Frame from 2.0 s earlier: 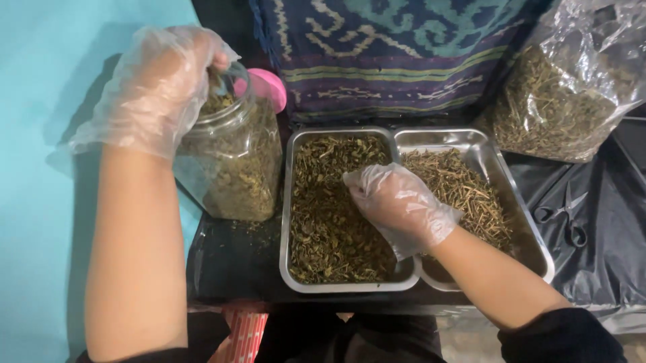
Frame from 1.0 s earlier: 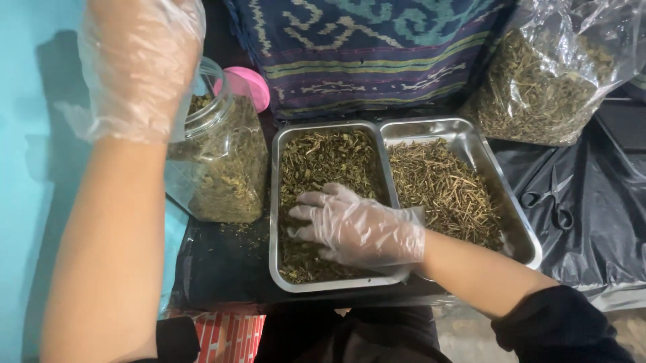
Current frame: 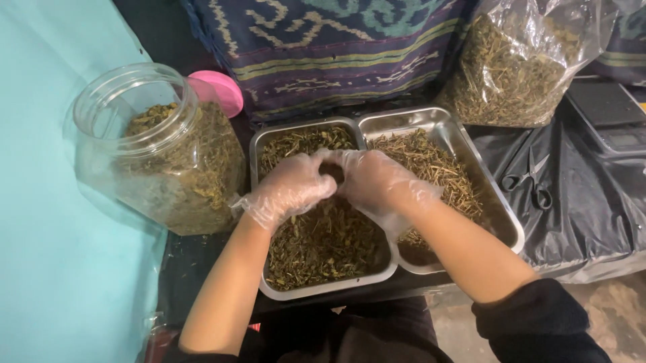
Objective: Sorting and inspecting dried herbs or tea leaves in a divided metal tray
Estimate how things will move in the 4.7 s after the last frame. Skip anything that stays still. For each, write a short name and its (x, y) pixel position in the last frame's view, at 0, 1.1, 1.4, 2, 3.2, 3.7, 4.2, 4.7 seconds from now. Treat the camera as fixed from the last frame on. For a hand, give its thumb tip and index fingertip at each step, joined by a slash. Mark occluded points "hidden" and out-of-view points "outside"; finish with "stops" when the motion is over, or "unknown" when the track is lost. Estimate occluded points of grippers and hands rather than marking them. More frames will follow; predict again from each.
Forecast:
handful of dried leaves: (330, 173) (315, 171) (315, 174) (316, 180) (315, 186) stops
left hand: (330, 187)/(331, 161) (307, 134)/(326, 140) (304, 135)/(319, 146) (308, 148)/(315, 160) (311, 155)/(310, 157) (313, 155)/(311, 158) (313, 155)/(310, 159) (313, 156)/(315, 164)
right hand: (339, 186)/(328, 167) (346, 153)/(336, 149) (340, 150)/(333, 146) (333, 165)/(333, 168) (337, 185)/(335, 174) (320, 186)/(332, 176) (327, 180)/(329, 178) (344, 169)/(335, 171)

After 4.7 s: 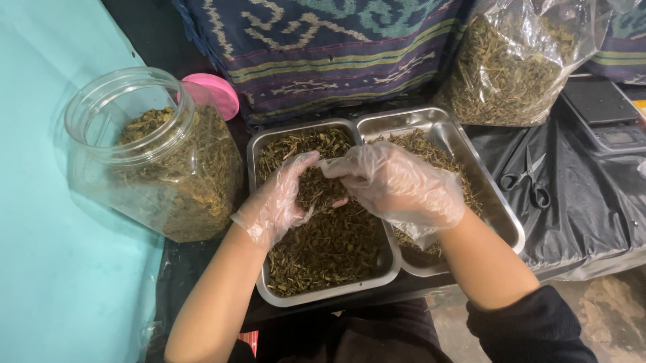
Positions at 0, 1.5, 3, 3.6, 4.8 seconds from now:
right hand: (347, 170)/(338, 172) (345, 186)/(342, 177) (352, 192)/(343, 176) (337, 180)/(333, 175) (324, 206)/(314, 191)

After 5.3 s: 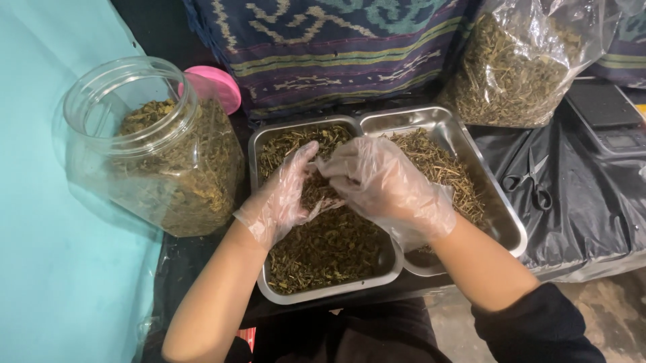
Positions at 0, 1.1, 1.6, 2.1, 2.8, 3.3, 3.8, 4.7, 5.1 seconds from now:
handful of dried leaves: (318, 188) (331, 183) (321, 191) (327, 189) (328, 188) (332, 187) (328, 186) (321, 192) (320, 193)
left hand: (304, 145)/(322, 160) (307, 143)/(325, 165) (315, 137)/(332, 161) (318, 144)/(329, 169) (315, 140)/(332, 166) (312, 145)/(328, 164) (307, 144)/(326, 163) (322, 142)/(335, 169) (320, 140)/(327, 162)
right hand: (333, 188)/(331, 177) (363, 172)/(357, 165) (328, 180)/(328, 175) (343, 169)/(330, 159) (348, 177)/(346, 174) (367, 167)/(357, 167) (356, 173)/(344, 175) (330, 181)/(332, 178) (332, 178)/(336, 173)

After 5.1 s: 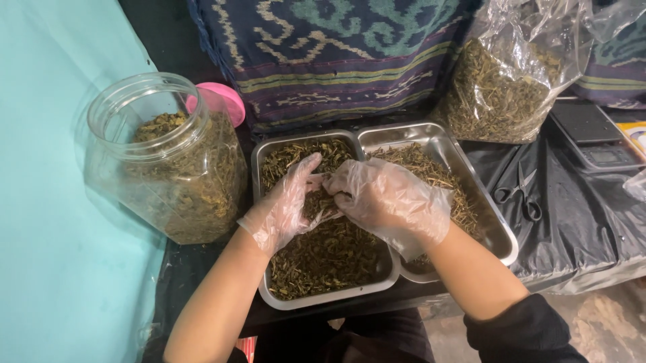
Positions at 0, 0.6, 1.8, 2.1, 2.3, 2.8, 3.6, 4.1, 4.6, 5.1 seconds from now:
handful of dried leaves: (320, 201) (328, 196) (324, 196) (328, 189) (324, 189) (323, 192) stops
left hand: (321, 150)/(326, 172) (321, 153)/(328, 171) (304, 155)/(326, 176) (316, 154)/(343, 169) (321, 155)/(343, 168) (331, 163)/(335, 170) (328, 161)/(337, 172) (326, 162)/(332, 173) (325, 161)/(327, 168) (320, 161)/(327, 176)
right hand: (332, 185)/(335, 180) (348, 184)/(335, 177) (356, 184)/(339, 186) (374, 179)/(358, 171) (367, 186)/(364, 171) (341, 184)/(343, 181) (351, 183)/(347, 184) (344, 185)/(339, 190) (343, 180)/(332, 171) (337, 207)/(321, 178)

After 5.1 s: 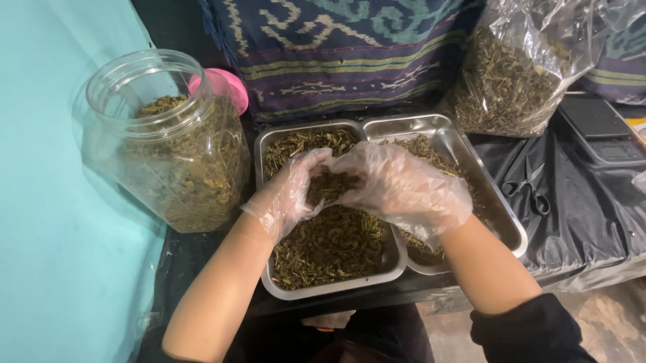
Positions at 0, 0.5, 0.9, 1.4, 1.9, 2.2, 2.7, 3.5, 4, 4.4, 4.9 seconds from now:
handful of dried leaves: (329, 187) (330, 189) (317, 191) (329, 188) (329, 184) (321, 187) (326, 188) (318, 191) (318, 193) (321, 190) (311, 172)
left hand: (326, 150)/(333, 166) (321, 154)/(331, 168) (318, 139)/(330, 162) (316, 148)/(339, 173) (315, 144)/(325, 152) (313, 145)/(324, 164) (317, 146)/(337, 167) (321, 145)/(329, 164) (321, 145)/(324, 166) (319, 141)/(321, 163) (304, 139)/(324, 150)
right hand: (344, 196)/(327, 167) (346, 175)/(332, 164) (345, 180)/(332, 174) (346, 176)/(339, 165) (380, 144)/(397, 167) (348, 185)/(342, 180) (337, 178)/(328, 173) (350, 182)/(336, 174) (340, 178)/(325, 169) (341, 175)/(326, 167) (352, 176)/(342, 174)

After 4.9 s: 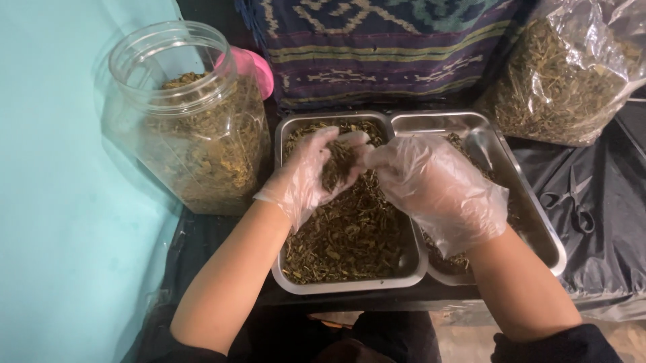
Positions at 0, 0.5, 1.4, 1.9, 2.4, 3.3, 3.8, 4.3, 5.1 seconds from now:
handful of dried leaves: (337, 164) (327, 156) (329, 155) (329, 153) (327, 153) (327, 155) (332, 158) (338, 182) (350, 176)
left hand: (334, 128)/(354, 142) (327, 131)/(345, 130) (326, 131)/(346, 122) (322, 124)/(346, 123) (314, 121)/(343, 122) (314, 121)/(343, 123) (319, 124)/(350, 126) (353, 145)/(370, 145) (343, 139)/(348, 152)
right hand: (382, 173)/(371, 170) (408, 161)/(411, 161) (358, 192)/(362, 203) (383, 186)/(368, 195) (378, 173)/(372, 174) (376, 212)/(364, 211) (379, 184)/(372, 187) (343, 199)/(333, 188) (364, 198)/(354, 185)

